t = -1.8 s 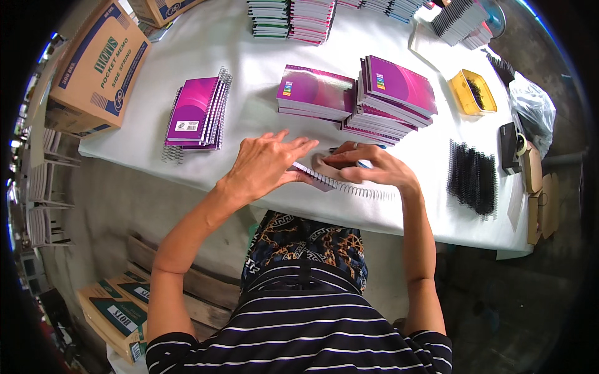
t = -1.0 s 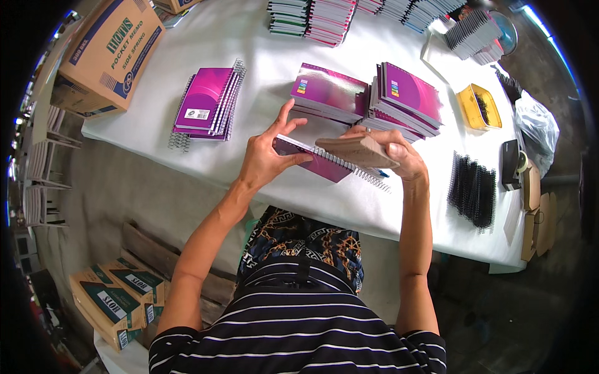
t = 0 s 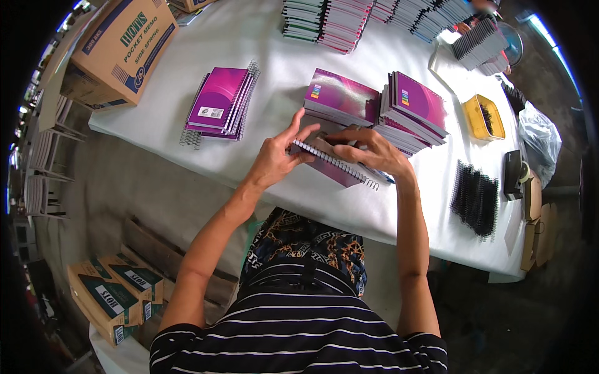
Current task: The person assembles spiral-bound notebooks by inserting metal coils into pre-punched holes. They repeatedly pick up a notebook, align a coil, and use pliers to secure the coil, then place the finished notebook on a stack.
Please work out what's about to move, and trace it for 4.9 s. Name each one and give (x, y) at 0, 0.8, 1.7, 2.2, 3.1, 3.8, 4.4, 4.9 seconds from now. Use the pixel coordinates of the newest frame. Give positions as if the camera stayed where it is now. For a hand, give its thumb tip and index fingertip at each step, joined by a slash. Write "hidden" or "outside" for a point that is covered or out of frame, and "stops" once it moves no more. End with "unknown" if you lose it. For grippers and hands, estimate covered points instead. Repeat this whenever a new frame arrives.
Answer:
purple notebook: (328, 165) (330, 157) (320, 139) (237, 79) (216, 108) (222, 101) stops
purple notebook: (343, 94) (343, 94) (343, 94) (343, 94) (343, 94) (345, 95) (323, 156) (316, 170)
brown curved pad: (335, 150) (434, 181) stops
blue-handled pliers: (382, 174) (380, 164) (329, 198) (384, 169) stops
black spiral coil: (337, 164) (331, 149) (329, 144) (231, 70) (187, 114) (204, 106) stops
left hand: (316, 156)/(304, 108) (316, 159)/(322, 134) (302, 158)/(320, 123) (213, 108)/(225, 57) (250, 75)/(244, 74) (213, 75)/(207, 54) (305, 160)/(321, 137) (320, 179)/(307, 109)
right hand: (343, 152)/(333, 141) (376, 174)/(381, 156) (325, 200)/(317, 194) (331, 161)/(348, 120) (217, 160)/(210, 152) (337, 119)/(346, 84) (342, 181)/(365, 145) (327, 179)/(337, 173)

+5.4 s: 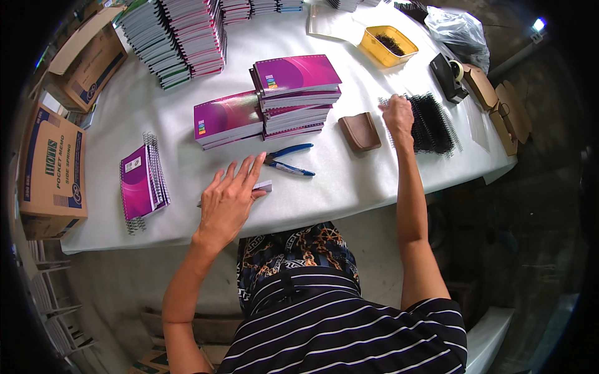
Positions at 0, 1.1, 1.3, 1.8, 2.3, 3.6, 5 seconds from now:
purple notebook: (239, 193) (236, 192) (236, 191) (235, 193) (243, 214) (237, 192) (244, 192)
brown curved pad: (359, 132) (359, 132) (359, 132) (359, 132) (351, 139) (264, 170) (266, 171)
black spiral coil: (387, 108) (299, 168) (298, 172) (307, 172) (298, 216) (284, 186) (279, 185)
left hand: (262, 193)/(262, 152) (260, 190)/(262, 154) (262, 189)/(262, 154) (265, 188)/(267, 153) (267, 215)/(276, 173) (252, 192)/(244, 150) (248, 189)/(205, 145)
right hand: (379, 108)/(386, 107) (292, 174)/(285, 165) (288, 181)/(283, 174) (279, 179)/(279, 167) (359, 162)/(343, 139) (278, 167)/(257, 162) (272, 171)/(255, 164)

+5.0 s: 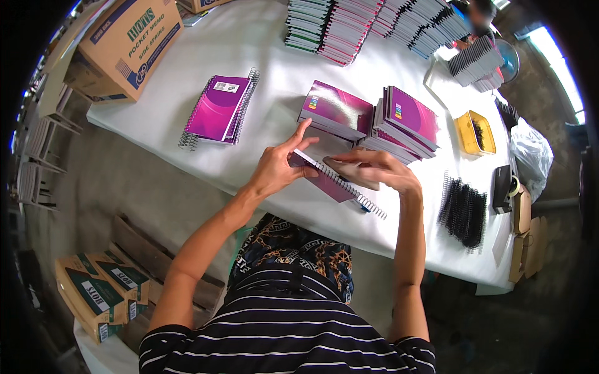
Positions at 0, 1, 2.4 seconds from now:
purple notebook: (322, 177) (323, 173) (305, 150)
brown curved pad: (352, 173) (336, 160) (416, 191)
black spiral coil: (352, 190) (337, 175) (312, 139)
left hand: (321, 176)/(310, 114) (316, 172)/(312, 118) (301, 148)/(309, 126)
right hand: (360, 177)/(340, 160) (338, 163)/(328, 147) (371, 172)/(371, 154)

